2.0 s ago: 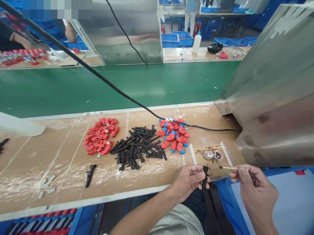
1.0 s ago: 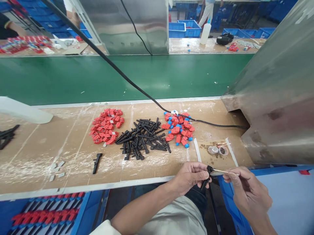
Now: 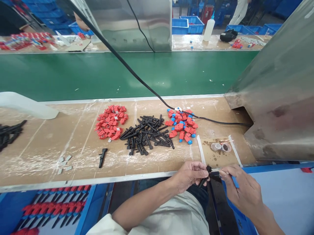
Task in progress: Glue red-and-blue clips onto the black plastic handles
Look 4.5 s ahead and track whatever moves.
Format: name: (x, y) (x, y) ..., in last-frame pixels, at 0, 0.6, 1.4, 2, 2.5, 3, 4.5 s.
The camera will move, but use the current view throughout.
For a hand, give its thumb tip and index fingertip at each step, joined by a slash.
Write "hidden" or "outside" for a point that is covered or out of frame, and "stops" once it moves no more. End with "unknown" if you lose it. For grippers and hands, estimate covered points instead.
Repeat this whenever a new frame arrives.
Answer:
black plastic handle: (205, 176) (202, 176) (197, 177) (195, 176) (173, 167) (171, 164) (174, 164)
wooden cotton swab: (221, 172) (215, 168) (243, 164) (233, 147) stops
red-and-blue clip: hidden hidden hidden (187, 139) (188, 136) (193, 144) (178, 162)
left hand: (212, 174)/(208, 173) (208, 174)/(206, 173) (201, 174)/(205, 175) (198, 173)/(201, 172) (173, 163)/(177, 160) stops
right hand: (223, 171)/(219, 174) (219, 167)/(216, 170) (250, 159)/(249, 163) (242, 144)/(250, 136) (187, 139)/(191, 140) (193, 149)/(194, 141) (182, 161)/(183, 162)

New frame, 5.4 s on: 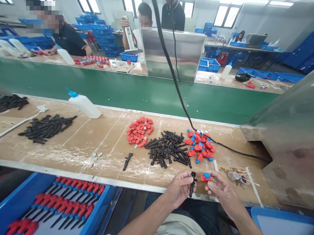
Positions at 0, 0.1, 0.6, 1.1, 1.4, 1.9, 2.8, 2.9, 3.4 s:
black plastic handle: (192, 184) (192, 183) (193, 184) (196, 186) (197, 187) (196, 187) (195, 190) (196, 195) hidden
red-and-blue clip: (205, 177) (206, 177) (209, 180) (206, 180) (206, 180) (205, 181) (209, 207) (210, 207) (212, 231)
left hand: (195, 180)/(193, 178) (195, 179)/(193, 177) (195, 180)/(193, 178) (200, 182)/(195, 180) (201, 184)/(197, 181) (203, 186)/(195, 184) (208, 202)/(204, 199) (208, 213)/(207, 200) (208, 234)/(205, 217)
right hand: (208, 181)/(204, 174) (209, 182)/(204, 175) (217, 179)/(210, 175) (209, 180)/(205, 171) (208, 181)/(202, 176) (205, 183)/(200, 176) (210, 211)/(206, 197) (210, 211)/(205, 197) (210, 229)/(205, 222)

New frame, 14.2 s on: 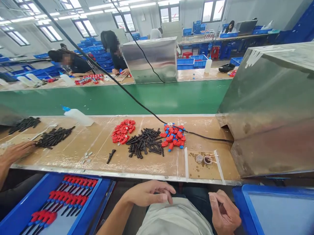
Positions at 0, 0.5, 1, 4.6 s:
left hand: (168, 200)/(176, 196) (170, 126)/(169, 123) (182, 131)/(182, 134) (143, 139)/(145, 134)
right hand: (211, 196)/(209, 197) (224, 172)/(223, 177) (222, 177)/(217, 188) (200, 173)/(202, 176)

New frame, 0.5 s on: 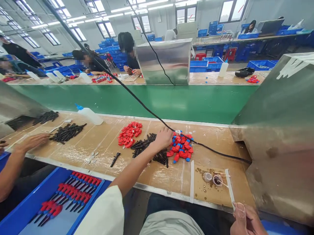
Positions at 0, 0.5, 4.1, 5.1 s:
left hand: (177, 136)/(176, 131) (190, 144)/(190, 145) (148, 147)/(150, 141) (174, 153)/(179, 149)
right hand: (238, 204)/(235, 210) (236, 212)/(228, 224) (208, 201)/(209, 204) (219, 183)/(220, 180)

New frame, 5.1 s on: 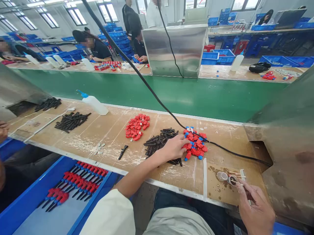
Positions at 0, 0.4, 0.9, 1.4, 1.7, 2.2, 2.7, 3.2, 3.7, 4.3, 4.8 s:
wooden cotton swab: (238, 183) (239, 182) (236, 181) (240, 184) (242, 185) (240, 183) (246, 190) (245, 188) (250, 202) (245, 200) (240, 201)
black plastic handle: hidden hidden hidden hidden hidden (160, 155) (210, 179) (218, 179) (223, 181) stops
left hand: (185, 149)/(190, 145) (186, 150)/(193, 147) (175, 144)/(180, 143) (165, 161)/(165, 163) (166, 160)/(167, 164) (166, 147)/(164, 149) (214, 185)/(211, 183) (223, 183)/(218, 186) (227, 185)/(225, 187) (227, 186)/(224, 188) (228, 187)/(223, 191)

